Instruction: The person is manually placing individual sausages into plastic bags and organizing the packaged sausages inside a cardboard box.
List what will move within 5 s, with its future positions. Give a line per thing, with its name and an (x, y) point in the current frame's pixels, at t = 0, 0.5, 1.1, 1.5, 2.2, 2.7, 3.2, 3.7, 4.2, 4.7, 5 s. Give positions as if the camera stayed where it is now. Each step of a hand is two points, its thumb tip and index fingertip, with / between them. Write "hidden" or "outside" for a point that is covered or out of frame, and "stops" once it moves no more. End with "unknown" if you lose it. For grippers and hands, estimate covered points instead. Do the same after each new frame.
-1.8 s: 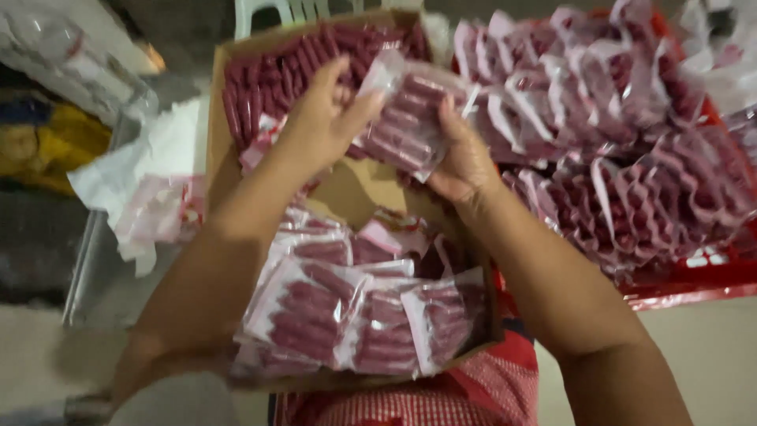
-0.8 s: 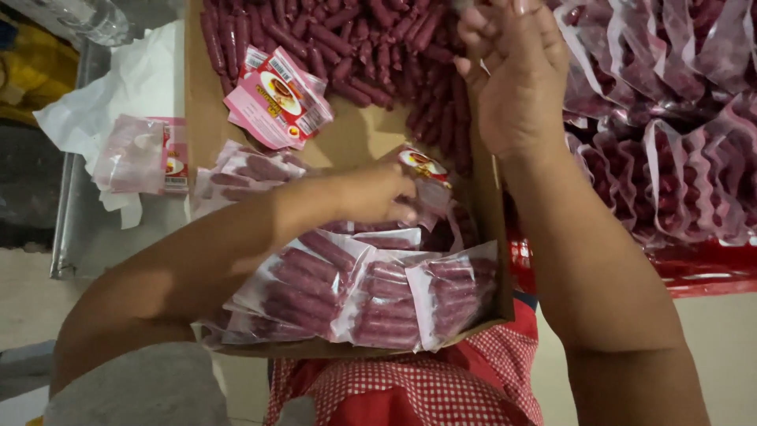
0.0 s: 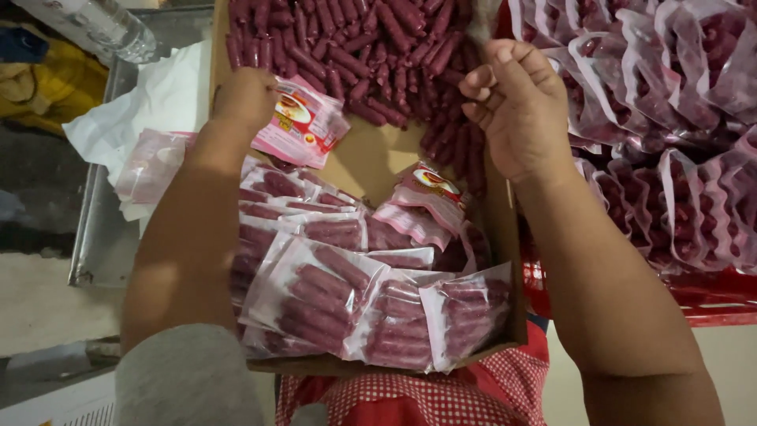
pink-labelled plastic sausage bag: (300, 118) (325, 30) (507, 57) (489, 109) (552, 84) (567, 113) (589, 116) (531, 129) (535, 113) (570, 107) (536, 119)
handful of dark red sausages: hidden hidden hidden hidden hidden hidden hidden (371, 140) (424, 125) (431, 146) (390, 132)
left hand: (275, 93)/(277, 93) (296, 44)/(297, 24) (415, 66)/outside (470, 66)/(461, 69) (450, 157)/(445, 126) (448, 149)/(447, 124) (443, 159)/(437, 131) (387, 150)/(382, 136) (418, 120)/(428, 118) (413, 159)/(426, 146) (391, 165)/(397, 122)
right hand: (500, 51)/(494, 55) (416, 120)/(407, 117) (502, 51)/(515, 69) (494, 54)/(498, 92) (532, 43)/(541, 7) (532, 73)/(510, 32) (536, 62)/(513, 31) (508, 62)/(494, 45) (524, 49)/(510, 34) (530, 51)/(520, 31) (508, 64)/(502, 39)

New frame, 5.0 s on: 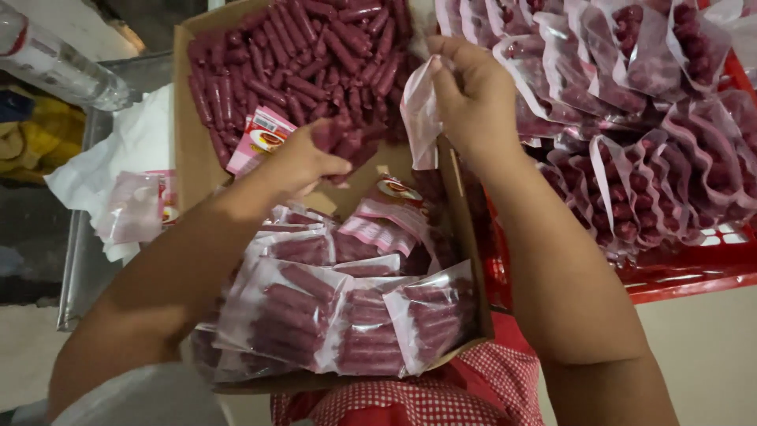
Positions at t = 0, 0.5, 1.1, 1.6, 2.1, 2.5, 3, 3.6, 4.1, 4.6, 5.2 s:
pink-labelled plastic sausage bag: (423, 111) (399, 147) (396, 152) (384, 151) (373, 147) (383, 149) (380, 151) (341, 110) (347, 117) (357, 114) (359, 115)
handful of dark red sausages: (348, 142) (349, 160) (352, 133) (341, 119) (367, 140) (382, 140) (388, 153) (347, 127) (352, 131) (356, 123) (355, 119)
left hand: (352, 173)/(354, 132) (363, 188)/(346, 163) (363, 162)/(357, 132) (348, 156)/(334, 128) (369, 169)/(364, 132) (394, 150)/(382, 120) (379, 145)/(387, 135) (311, 112)/(328, 64) (332, 191)/(338, 124) (348, 181)/(346, 138) (344, 159)/(330, 127)
right hand: (434, 66)/(427, 44) (387, 105)/(381, 86) (393, 107)/(389, 105) (387, 102)/(383, 104) (380, 106)/(375, 109) (391, 95)/(384, 105) (380, 106)/(375, 102) (380, 93)/(358, 107) (388, 96)/(378, 105) (389, 97)/(374, 98) (393, 102)/(381, 93)

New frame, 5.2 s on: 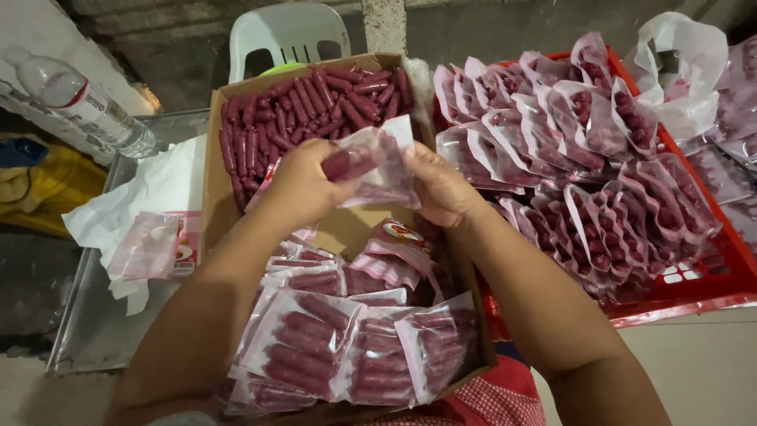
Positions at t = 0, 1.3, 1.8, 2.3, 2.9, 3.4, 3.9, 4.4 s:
pink-labelled plastic sausage bag: (376, 163) (388, 169) (399, 157) (392, 155) (374, 231) (355, 221) stops
pink-labelled plastic sausage bag: (267, 183) (267, 183) (267, 183) (267, 183) (267, 183) (297, 195) (270, 170) (372, 143)
handful of dark red sausages: (369, 168) (388, 175) (399, 165) (392, 161) hidden hidden hidden hidden
left hand: (360, 199)/(348, 174) (357, 181)/(359, 144) (386, 144)/(350, 118) (374, 134)/(368, 140) (377, 242)/(373, 246) (289, 193)/(264, 187) (245, 168)/(251, 171) (370, 136)/(373, 127)
right hand: (400, 155)/(390, 148) (397, 167)/(386, 158) (412, 141)/(401, 145) (423, 136)/(387, 126) (427, 127)/(427, 125) (428, 133)/(429, 126) (415, 145)/(412, 138) (420, 137)/(405, 133)

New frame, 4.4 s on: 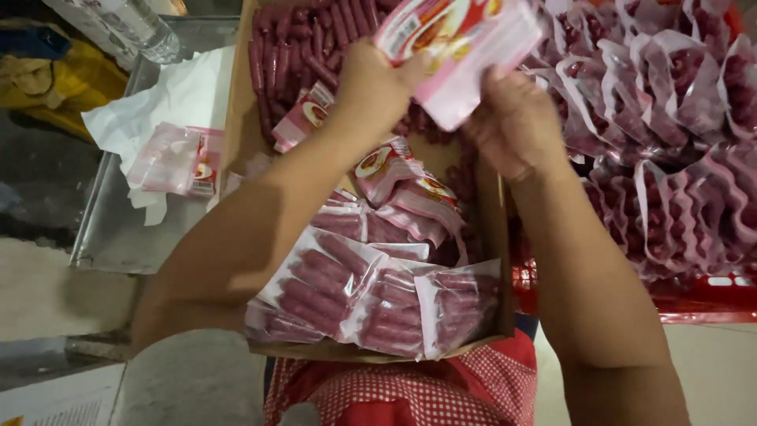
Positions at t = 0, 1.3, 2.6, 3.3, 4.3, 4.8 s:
pink-labelled plastic sausage bag: (459, 50) (509, 71) (538, 69) (537, 61) (571, 43) (550, 51)
handful of dark red sausages: hidden hidden hidden hidden (433, 77) (421, 65)
left hand: (428, 61)/(433, 51) (468, 52)/(475, 65) (467, 161)/(458, 161) (462, 167)/(456, 152) (432, 93)/(434, 71) (438, 83)/(433, 72)
right hand: (490, 70)/(470, 63) (552, 46)/(557, 58) (553, 37)/(549, 58) (551, 57)/(549, 64) (615, 35)/(616, 12) (569, 49)/(564, 25)

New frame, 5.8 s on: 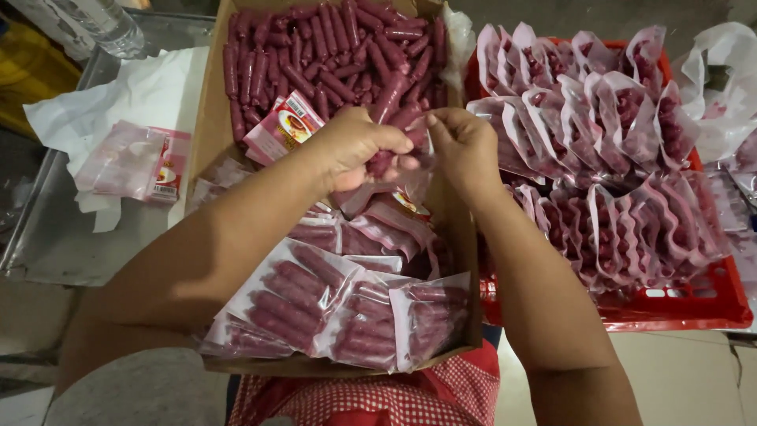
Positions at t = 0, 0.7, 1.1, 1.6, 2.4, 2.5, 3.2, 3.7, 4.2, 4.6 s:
pink-labelled plastic sausage bag: (414, 160) (414, 149) (414, 140) (424, 142) (426, 153) (429, 153) (436, 106) (469, 95) (461, 109) (459, 118)
handful of dark red sausages: (394, 125) (394, 149) (407, 132) (421, 132) (423, 159) (423, 155) (425, 121) (451, 110) (446, 119) (446, 128)
left hand: (413, 150)/(409, 134) (401, 157)/(405, 129) (412, 154)/(409, 113) (407, 148)/(417, 110) (418, 139)/(422, 136) (423, 138)/(420, 139) (419, 115)/(427, 104) (423, 110)/(435, 92) (437, 90)/(454, 63) (431, 102)/(445, 68)
right hand: (427, 119)/(420, 117) (438, 109)/(425, 110) (431, 112)/(420, 110) (444, 100)/(431, 102) (440, 109)/(427, 119) (443, 108)/(431, 116) (448, 124)/(428, 102) (460, 103)/(459, 97) (457, 100)/(455, 96) (463, 109)/(444, 95)

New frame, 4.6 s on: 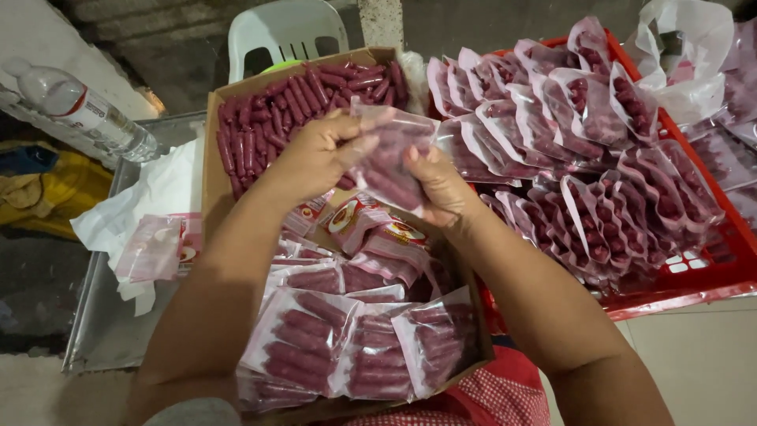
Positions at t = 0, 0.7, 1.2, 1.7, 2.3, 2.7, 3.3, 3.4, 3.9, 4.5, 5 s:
pink-labelled plastic sausage bag: (393, 156) (387, 155) (385, 169) (388, 161) (394, 161) (406, 146) (390, 159) (409, 185) (401, 233) stops
handful of dark red sausages: (393, 164) (386, 163) (384, 175) (387, 167) (385, 171) (383, 165) (377, 164) hidden hidden hidden hidden
left hand: (371, 147)/(377, 116) (357, 132)/(365, 91) (339, 138)/(347, 115) (332, 164)/(339, 128) (348, 214)/(349, 195) (376, 159)/(327, 112) (366, 159)/(364, 163) (397, 186)/(396, 202) (318, 182)/(323, 178) (229, 206)/(199, 177) (222, 209)/(202, 180)
right hand: (401, 145)/(387, 136) (398, 131)/(383, 140) (393, 154)/(381, 141) (398, 128)/(378, 140) (402, 129)/(374, 145) (407, 136)/(386, 129) (447, 103)/(449, 97) (441, 108)/(445, 100) (423, 126)/(424, 117) (384, 230)/(380, 216) (390, 231)/(379, 212)

